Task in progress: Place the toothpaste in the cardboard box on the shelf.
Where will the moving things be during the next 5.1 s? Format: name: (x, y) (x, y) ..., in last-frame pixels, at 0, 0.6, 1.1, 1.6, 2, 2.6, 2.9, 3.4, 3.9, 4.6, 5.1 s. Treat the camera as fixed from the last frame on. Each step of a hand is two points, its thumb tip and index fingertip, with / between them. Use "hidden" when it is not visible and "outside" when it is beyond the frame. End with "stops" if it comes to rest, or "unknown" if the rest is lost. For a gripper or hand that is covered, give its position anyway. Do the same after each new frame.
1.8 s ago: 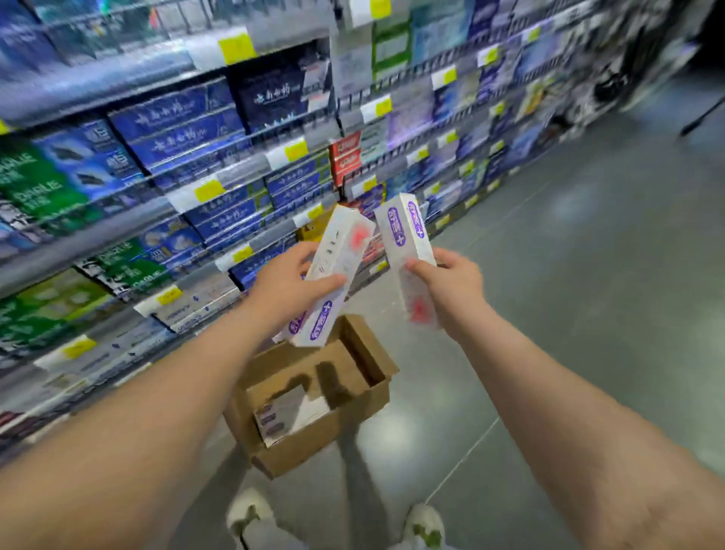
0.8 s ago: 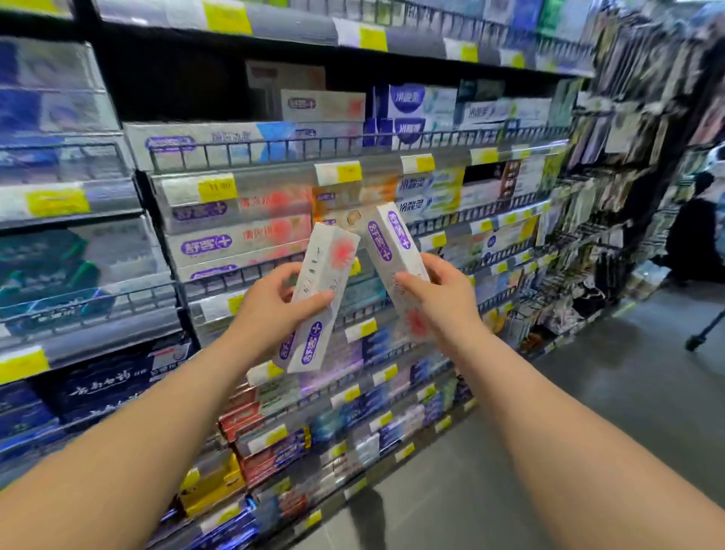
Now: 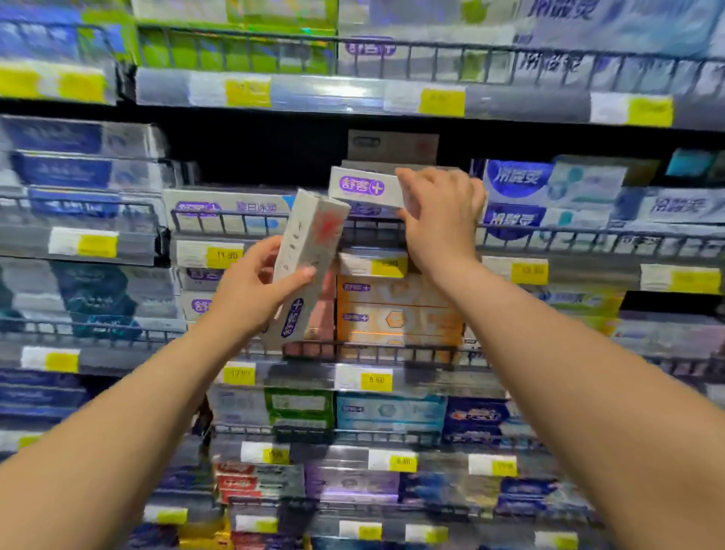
white toothpaste box with red flower: (391, 189) (388, 211) (405, 210) hidden hidden hidden hidden hidden hidden hidden hidden
white toothpaste box with red flower: (306, 268) (306, 253) (351, 220) (432, 196) (426, 196) (420, 191) (417, 193) (408, 195) (410, 208) (416, 222) hidden
left hand: (316, 269)/(304, 239) (312, 252)/(304, 224) (353, 243)/(347, 198) (437, 205)/(453, 170) (428, 199)/(442, 171) (423, 181)/(445, 158) (418, 185)/(433, 166) (410, 183)/(428, 165) (414, 200)/(429, 189) (395, 268)/(391, 242) outside/(97, 545)
right hand: (404, 208)/(399, 173) (382, 222)/(388, 198) (416, 222)/(420, 201) (490, 241)/(493, 226) (489, 235)/(493, 227) (486, 233)/(489, 225) (483, 227)/(488, 226) (464, 228)/(471, 213) (471, 226)/(481, 218) (442, 278)/(441, 257) (176, 536)/(174, 505)

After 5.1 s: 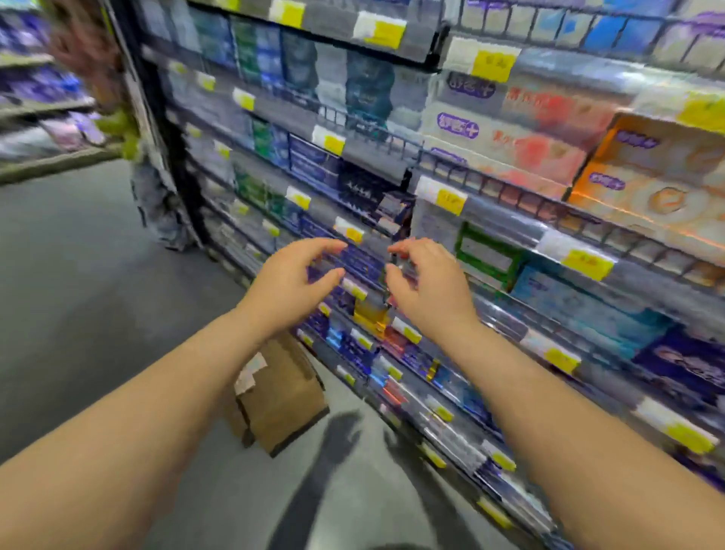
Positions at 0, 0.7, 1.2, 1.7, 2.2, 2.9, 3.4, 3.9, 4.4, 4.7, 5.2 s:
white toothpaste box with red flower: hidden (253, 351) (253, 351) (253, 351) (253, 351) (256, 347) (275, 361) (270, 336) (262, 254) (294, 254) (493, 210)
white toothpaste box with red flower: hidden (246, 357) (246, 357) (246, 357) (246, 357) (246, 357) (247, 359) (247, 333) (224, 248) (248, 247) (379, 212)
left hand: (342, 269)/(346, 245) (89, 260)/(98, 246) (144, 202)/(151, 195) (186, 250)/(194, 248) (225, 321)/(231, 311) (231, 330)/(236, 321) (239, 367)/(256, 363) (244, 337)/(254, 331) (227, 254)/(238, 247) (253, 256)/(268, 247) (400, 220)/(413, 203)
right hand: (389, 264)/(390, 250) (142, 252)/(148, 248) (175, 204)/(179, 204) (212, 255)/(216, 257) (239, 345)/(253, 341) (254, 355)/(261, 351) (269, 369)/(278, 367) (263, 344)/(273, 342) (248, 266)/(264, 267) (277, 272)/(297, 272) (467, 247)/(509, 239)

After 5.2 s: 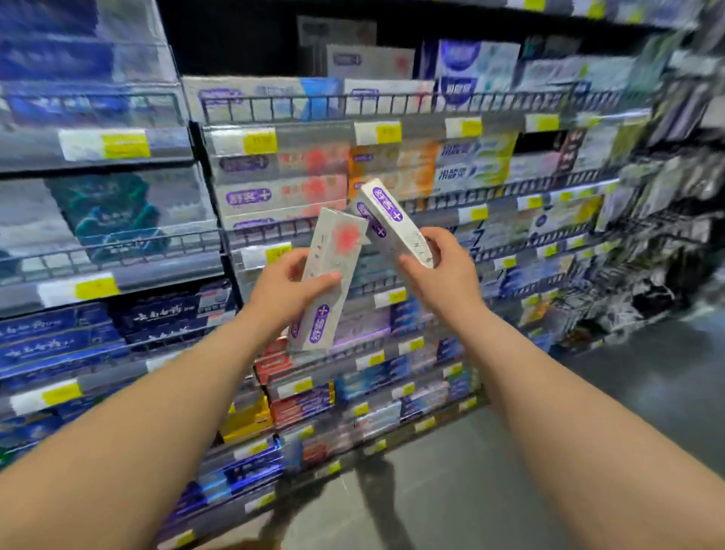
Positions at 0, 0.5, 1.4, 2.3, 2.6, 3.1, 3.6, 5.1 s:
white toothpaste box with red flower: (393, 225) (402, 90) (387, 61) hidden hidden hidden hidden hidden
white toothpaste box with red flower: (325, 280) (353, 139) (384, 100) (428, 56) (418, 57) (431, 56) (437, 62) hidden
left hand: (338, 274)/(330, 259) (358, 132)/(346, 121) (380, 93)/(360, 86) (413, 55)/(422, 34) (394, 74)/(404, 40) (411, 89)/(401, 55) (358, 231)/(336, 212) outside
right hand: (402, 252)/(413, 233) (421, 117)/(423, 90) (392, 80)/(390, 54) (472, 85)/(475, 69) (461, 87)/(461, 70) (447, 100)/(445, 81) (376, 213)/(364, 199) outside

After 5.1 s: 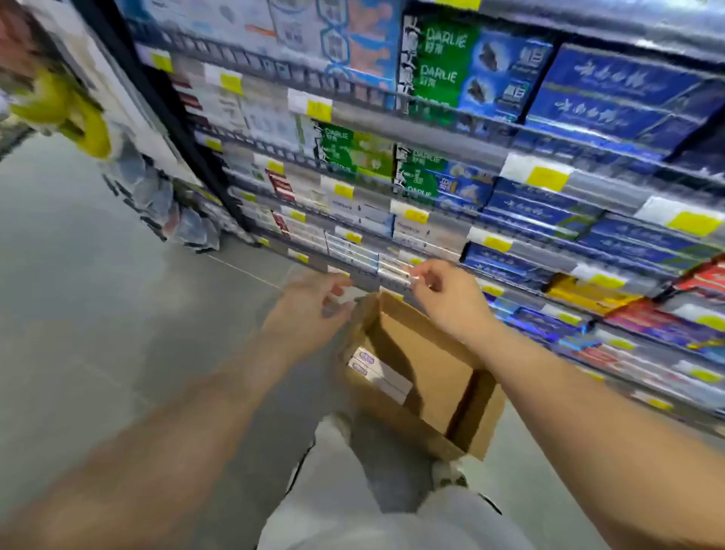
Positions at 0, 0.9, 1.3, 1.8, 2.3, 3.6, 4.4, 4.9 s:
white and blue toothpaste box: (383, 371) (383, 371) (375, 366) (420, 363) (432, 373) outside hidden hidden
white and blue toothpaste box: (376, 381) (376, 381) (376, 381) (376, 381) (390, 382) (590, 371) hidden hidden
left hand: (352, 301)/(351, 280) (365, 348)/(361, 330) (366, 346)/(363, 327) (392, 384)/(401, 372) (393, 391)/(407, 379) (601, 399)/(635, 328) unknown
right hand: (415, 279)/(408, 274) (383, 367)/(388, 356) (379, 385)/(385, 369) (422, 380)/(433, 371) (432, 385)/(444, 379) (711, 441)/outside unknown

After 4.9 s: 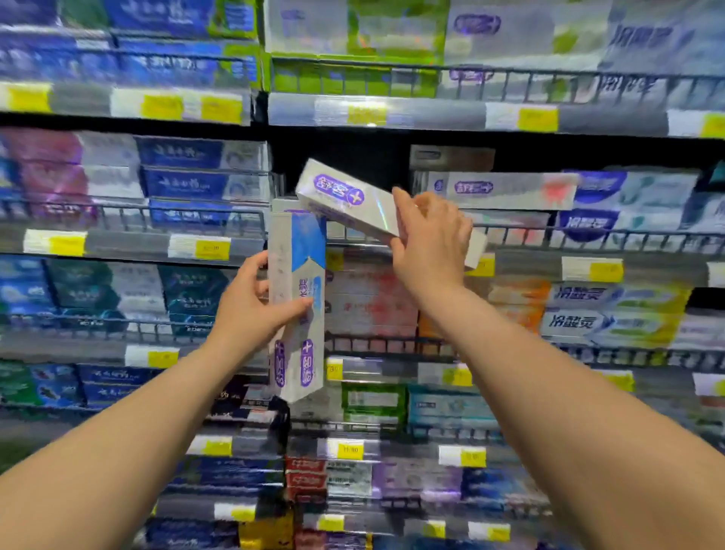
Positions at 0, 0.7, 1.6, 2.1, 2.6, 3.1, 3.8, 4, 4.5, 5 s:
white and blue toothpaste box: (383, 212) (359, 186) (367, 180) hidden hidden hidden hidden hidden hidden hidden
white and blue toothpaste box: (297, 298) (277, 292) (304, 233) (355, 177) (362, 185) (365, 184) (346, 184) stops
left hand: (311, 301)/(286, 260) (297, 283)/(269, 244) (313, 249)/(292, 186) (365, 192)/(391, 152) (383, 200)/(399, 157) (326, 208)/(307, 177) (290, 196)/(263, 173) (290, 194)/(262, 170) (289, 192)/(259, 169) (282, 191)/(270, 193)
right hand: (395, 235)/(400, 187) (371, 185)/(357, 156) (372, 212)/(381, 201) (444, 226)/(451, 205) (442, 230)/(445, 223) (424, 217)/(439, 189) (403, 203)/(422, 178) (400, 200)/(420, 184) (412, 203)/(427, 174) (416, 198)/(427, 177)

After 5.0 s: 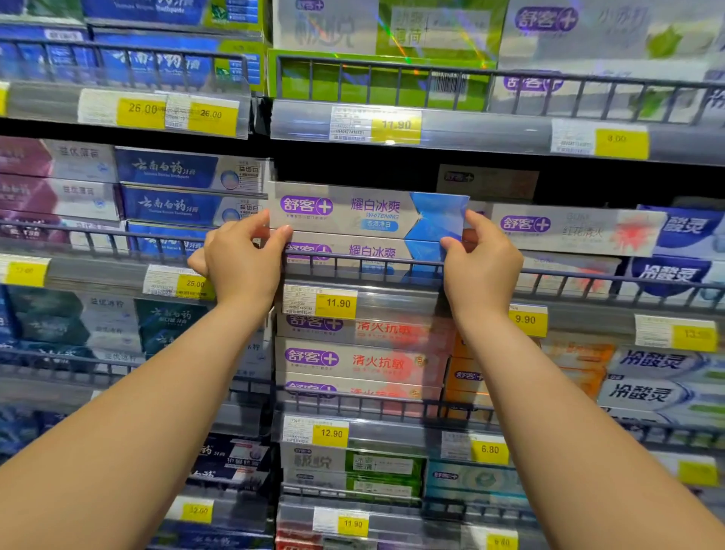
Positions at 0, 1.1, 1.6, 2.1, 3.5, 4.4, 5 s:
white toothpaste box with red flower: (578, 229) (567, 229) (541, 229) (543, 229) (526, 227) stops
white and blue toothpaste box: (368, 211) (338, 210) (338, 210) (338, 210) (338, 210) hidden hidden
left hand: (284, 219)/(270, 220) (528, 240)/(497, 214) (505, 241)/(480, 204) (545, 251)/(535, 213) (671, 251)/(648, 218) outside outside
right hand: (450, 233)/(465, 207) (636, 254)/(646, 223) (612, 247)/(637, 205) (635, 256)/(658, 218) outside outside outside

